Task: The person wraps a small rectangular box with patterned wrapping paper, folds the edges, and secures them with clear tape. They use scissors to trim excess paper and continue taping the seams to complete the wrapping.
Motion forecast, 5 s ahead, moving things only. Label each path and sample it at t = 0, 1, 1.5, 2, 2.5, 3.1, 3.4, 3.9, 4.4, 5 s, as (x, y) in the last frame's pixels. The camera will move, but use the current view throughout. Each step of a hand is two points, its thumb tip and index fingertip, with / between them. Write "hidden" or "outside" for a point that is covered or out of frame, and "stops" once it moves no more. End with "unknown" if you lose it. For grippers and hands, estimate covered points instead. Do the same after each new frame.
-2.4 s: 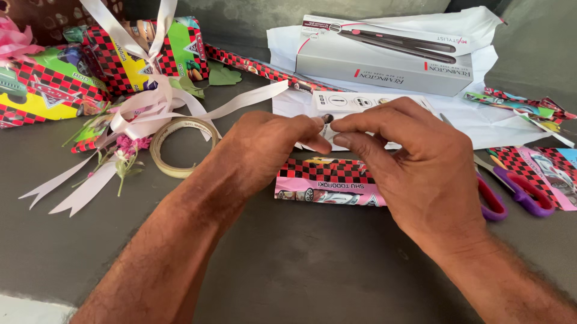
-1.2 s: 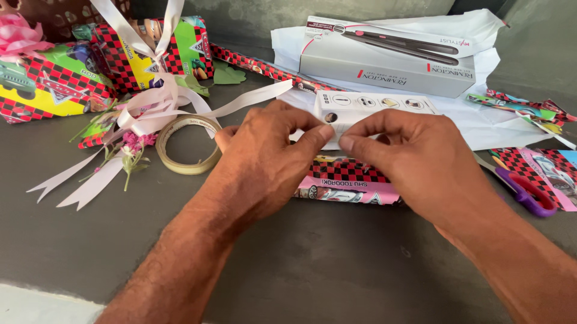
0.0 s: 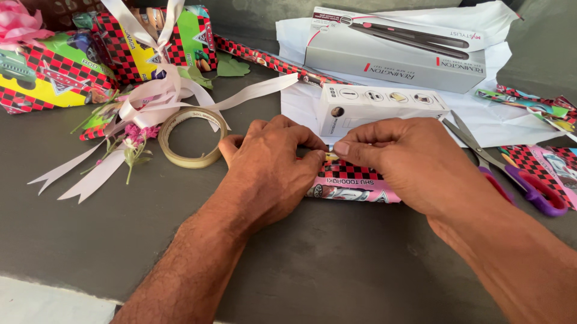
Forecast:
small box wrapped in red checkered and pink paper: (350, 180) (350, 183) (353, 183) (359, 183) (357, 184) (356, 184) (356, 184) (362, 186) (375, 188) (390, 193)
left hand: (320, 155)/(322, 152) (332, 170)/(319, 161) (338, 172)/(322, 154) (337, 174)/(321, 159) (337, 174)/(321, 158) (336, 174)/(319, 157) (338, 170)/(321, 162) (327, 155)/(323, 151) (347, 159)/(328, 154) (358, 171)/(331, 161)
right hand: (346, 150)/(341, 157) (338, 150)/(342, 164) (334, 146)/(337, 159) (348, 142)/(346, 152) (335, 154)/(343, 159) (333, 148)/(339, 162) (333, 155)/(337, 153) (347, 149)/(344, 149) (374, 169)/(376, 164) (390, 179)/(394, 176)

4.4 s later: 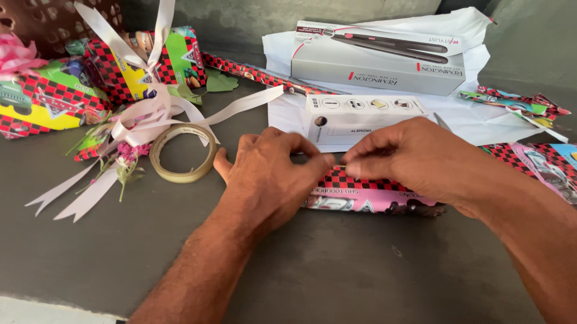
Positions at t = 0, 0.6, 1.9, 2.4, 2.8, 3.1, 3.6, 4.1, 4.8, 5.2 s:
small box wrapped in red checkered and pink paper: (359, 191) (372, 195) (376, 93) (383, 91) (393, 104) (391, 112) (390, 119) (335, 87) (343, 87) (345, 89)
left hand: (330, 165)/(313, 161) (341, 175)/(316, 167) (367, 55)/(338, 23) (370, 48)/(334, 34) (394, 65)/(366, 30) (400, 70)/(376, 34) (393, 78)/(371, 43) (296, 52)/(300, 55) (294, 58)/(304, 61) (305, 55)/(304, 61)
right hand: (358, 172)/(361, 168) (374, 182)/(379, 178) (400, 93)/(395, 59) (409, 91)/(418, 36) (431, 64)/(418, 39) (425, 76)/(415, 66) (423, 85)/(423, 44) (449, 93)/(397, 76) (399, 113)/(380, 68) (394, 122)/(384, 83)

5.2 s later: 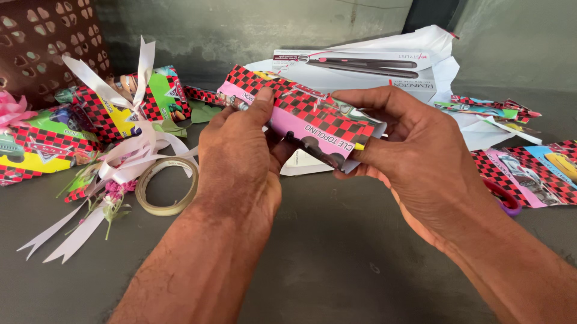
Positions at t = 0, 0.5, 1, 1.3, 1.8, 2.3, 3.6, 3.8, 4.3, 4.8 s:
small box wrapped in red checkered and pink paper: (301, 116) (300, 119) (328, 140) (337, 145) (341, 145) (355, 145) (356, 143) (360, 145) (370, 166) (369, 159)
left hand: (260, 89)/(265, 92) (282, 98)/(273, 89) (337, 134)/(300, 82) (343, 140)/(298, 72) (342, 141)/(321, 81) (347, 161)/(335, 89) (359, 149)/(335, 74) (362, 154)/(340, 79) (370, 164)/(359, 106) (367, 165)/(363, 90)
right hand: (347, 144)/(336, 108) (344, 163)/(333, 113) (360, 106)/(350, 79) (376, 106)/(364, 91) (385, 99)/(365, 90) (392, 76)/(371, 79) (391, 92)/(383, 77) (432, 54)/(379, 76) (459, 43)/(394, 63) (444, 51)/(392, 69)

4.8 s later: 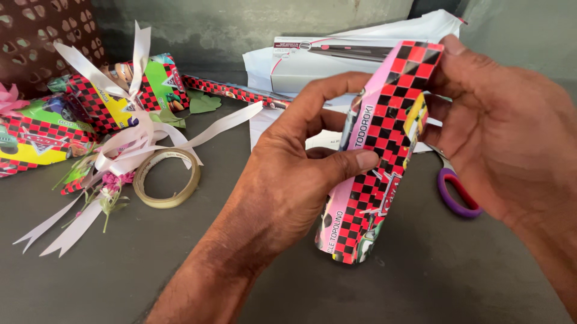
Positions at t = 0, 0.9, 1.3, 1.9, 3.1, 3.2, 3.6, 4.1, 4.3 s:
small box wrapped in red checkered and pink paper: (379, 155) (377, 167) (380, 171) (385, 140) (380, 147) (381, 147) (382, 159) (378, 151) (384, 150)
left hand: (377, 162)/(373, 81) (376, 166)/(376, 98) (376, 169)/(377, 102) (382, 154)/(368, 66) (376, 128)/(377, 95) (380, 123)/(382, 88) (383, 129)/(379, 101) (375, 132)/(368, 93) (382, 136)/(377, 99)
right hand: (465, 38)/(404, 58) (430, 90)/(402, 69) (431, 93)/(408, 81) (425, 83)/(414, 71) (427, 70)/(404, 77) (446, 62)/(406, 71) (414, 77)/(403, 86) (419, 87)/(406, 71) (409, 105)/(411, 51)

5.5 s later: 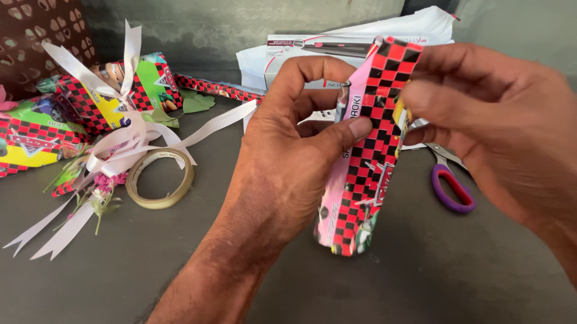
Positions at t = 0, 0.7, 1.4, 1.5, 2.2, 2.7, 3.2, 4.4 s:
small box wrapped in red checkered and pink paper: (366, 148) (374, 168) (365, 183) (360, 179) (365, 181) (358, 166) (361, 167) (363, 186)
left hand: (364, 128)/(353, 86) (379, 140)/(371, 87) (343, 134)/(361, 104) (338, 129)/(348, 100) (357, 114)/(349, 112) (345, 104)/(338, 91) (357, 140)/(335, 98) (355, 146)/(355, 107)
right hand: (420, 85)/(397, 64) (427, 67)/(396, 66) (433, 60)/(378, 65) (434, 55)/(403, 52) (394, 99)/(372, 110) (388, 115)/(376, 99) (412, 81)/(383, 93) (407, 115)/(386, 99)

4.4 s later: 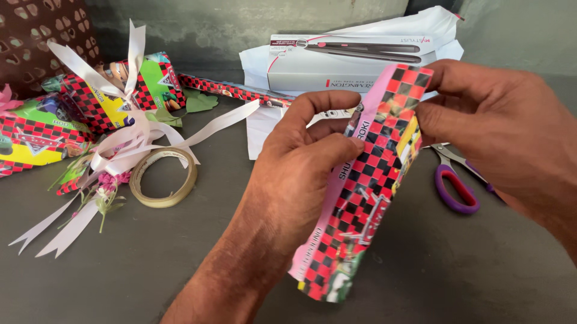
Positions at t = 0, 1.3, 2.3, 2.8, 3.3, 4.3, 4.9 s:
small box wrapped in red checkered and pink paper: (365, 184) (336, 191) (351, 159) (352, 156) (356, 156) (364, 145) (361, 155)
left hand: (357, 144)/(357, 105) (347, 144)/(361, 118) (341, 125)/(336, 90) (345, 109)/(341, 82) (351, 115)/(350, 90) (363, 126)/(365, 90) (356, 130)/(359, 109)
right hand: (409, 113)/(389, 97) (400, 136)/(381, 130) (380, 125)/(366, 108) (383, 125)/(375, 97) (381, 118)/(365, 107) (392, 109)/(410, 62) (377, 123)/(395, 61)

